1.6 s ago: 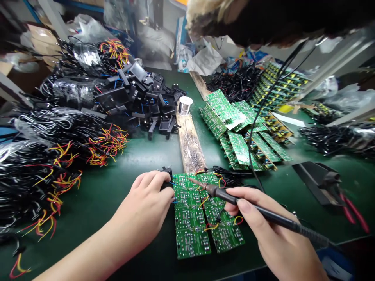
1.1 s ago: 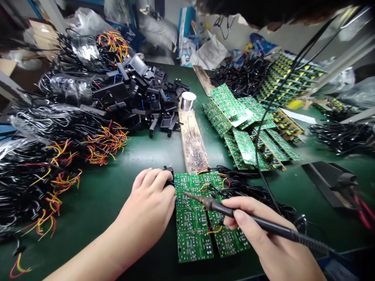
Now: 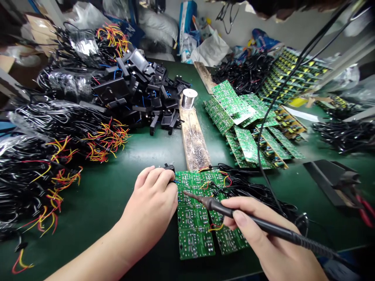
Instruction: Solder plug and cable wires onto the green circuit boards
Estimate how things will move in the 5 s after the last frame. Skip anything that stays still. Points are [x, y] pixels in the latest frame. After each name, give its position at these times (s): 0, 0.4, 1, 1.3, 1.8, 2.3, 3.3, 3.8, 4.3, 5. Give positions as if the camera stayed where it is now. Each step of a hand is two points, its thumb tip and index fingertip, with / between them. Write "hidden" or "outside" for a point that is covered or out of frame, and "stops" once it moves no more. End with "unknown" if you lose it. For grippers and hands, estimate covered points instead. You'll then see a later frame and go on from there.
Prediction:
black soldering iron: [249, 219] [262, 188] [257, 187] [265, 189] [293, 214] [242, 248] [265, 254] [269, 256] [272, 260] [233, 245]
black plug housing with blue wires: [172, 180] [173, 181] [173, 180] [172, 179] [161, 202] stops
black plug housing with blue wires: hidden hidden hidden hidden [149, 121] [172, 234] [147, 226] [153, 220] [161, 218] hidden
left hand: [176, 189]/[173, 195] [175, 190]/[175, 194] [176, 190]/[174, 196] [175, 177]/[173, 171] [143, 125]/[145, 121] [155, 238]/[167, 220] [151, 230]/[148, 204] [142, 222]/[143, 221] [165, 227]/[170, 226] [164, 220]/[168, 219]
right hand: [236, 211]/[225, 205] [243, 177]/[235, 171] [236, 176]/[228, 171] [249, 178]/[239, 173] [290, 207]/[274, 196] [219, 234]/[221, 218] [234, 240]/[240, 226] [239, 244]/[244, 229] [241, 245]/[246, 231] [217, 243]/[221, 238]

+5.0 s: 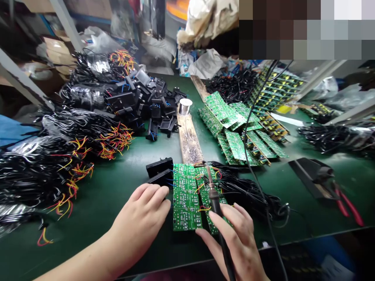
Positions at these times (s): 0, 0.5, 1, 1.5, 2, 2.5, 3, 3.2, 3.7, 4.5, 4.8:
black soldering iron: [219, 222] [243, 216] [237, 209] [236, 209] [248, 199] [235, 171] [234, 169] [239, 175] [244, 202] [235, 206] [235, 206]
left hand: [163, 206]/[166, 207] [165, 202]/[172, 202] [166, 201]/[171, 202] [167, 202]/[171, 203] [167, 200]/[172, 202] [168, 208]/[173, 203] [168, 209]/[173, 203] [168, 202]/[172, 201] [169, 197]/[171, 198] stops
right hand: [207, 225]/[209, 216] [233, 215]/[228, 207] [226, 201]/[219, 201] [222, 200]/[217, 202] [235, 192]/[229, 190] [217, 164]/[213, 163] [218, 163]/[215, 162] [225, 169]/[221, 164] [232, 195]/[225, 191] [221, 199]/[215, 201] [222, 200]/[216, 200]

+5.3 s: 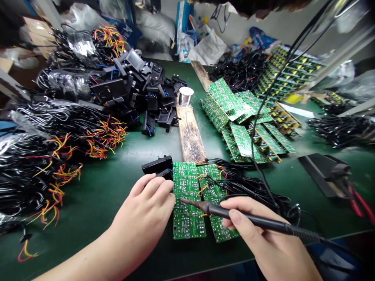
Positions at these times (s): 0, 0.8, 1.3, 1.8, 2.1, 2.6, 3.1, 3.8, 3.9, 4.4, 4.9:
black soldering iron: [246, 219] [253, 217] [249, 178] [244, 176] [247, 174] [266, 194] [261, 235] [220, 253] [219, 249] [229, 242] [227, 253]
black plug housing with blue wires: hidden hidden hidden hidden hidden [148, 104] [144, 189] [149, 234] [148, 237] [160, 239] [146, 241]
left hand: [171, 200]/[172, 201] [171, 200]/[171, 201] [171, 199]/[172, 201] [169, 199]/[173, 200] [172, 201]/[175, 201] [154, 117]/[144, 112] [144, 186]/[143, 166] [149, 232]/[148, 209] [147, 235]/[147, 214] [147, 244]/[151, 236] [145, 240]/[140, 231]
right hand: [232, 209]/[222, 208] [239, 208]/[230, 205] [233, 171]/[227, 165] [225, 167]/[219, 163] [230, 167]/[224, 162] [246, 183]/[238, 173] [229, 212]/[231, 197] [198, 240]/[196, 229] [198, 236]/[196, 223] [196, 229]/[201, 216] [203, 239]/[203, 229]

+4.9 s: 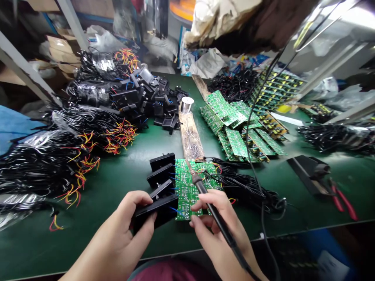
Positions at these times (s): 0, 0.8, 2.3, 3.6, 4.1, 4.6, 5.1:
black soldering iron: [218, 219] [218, 224] [249, 218] [247, 226] [249, 228] [250, 228] [254, 228]
black plug housing with blue wires: [156, 212] [154, 216] [165, 207] hidden hidden hidden [167, 204]
left hand: [155, 211]/[151, 207] [148, 219]/[150, 214] [164, 213]/[170, 215] [168, 216]/[175, 215] [168, 216]/[175, 215] [169, 216]/[175, 214] [168, 216]/[175, 211]
right hand: [200, 214]/[200, 201] [201, 223]/[199, 213] [235, 214]/[230, 208] [233, 218]/[228, 218] [234, 220]/[228, 221] [236, 221]/[230, 221] [240, 220]/[233, 217]

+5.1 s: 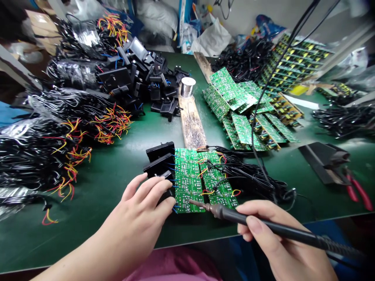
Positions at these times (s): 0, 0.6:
black soldering iron: [264, 225] [253, 219]
left hand: [166, 209]/[174, 204] [174, 204]/[175, 202]
right hand: [247, 216]/[239, 211] [237, 210]/[230, 207]

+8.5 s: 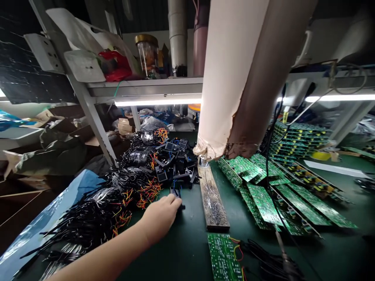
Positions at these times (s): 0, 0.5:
black plug housing with blue wires: [177, 201] [174, 222]
left hand: [175, 209]/[180, 202] [164, 176]/[165, 167]

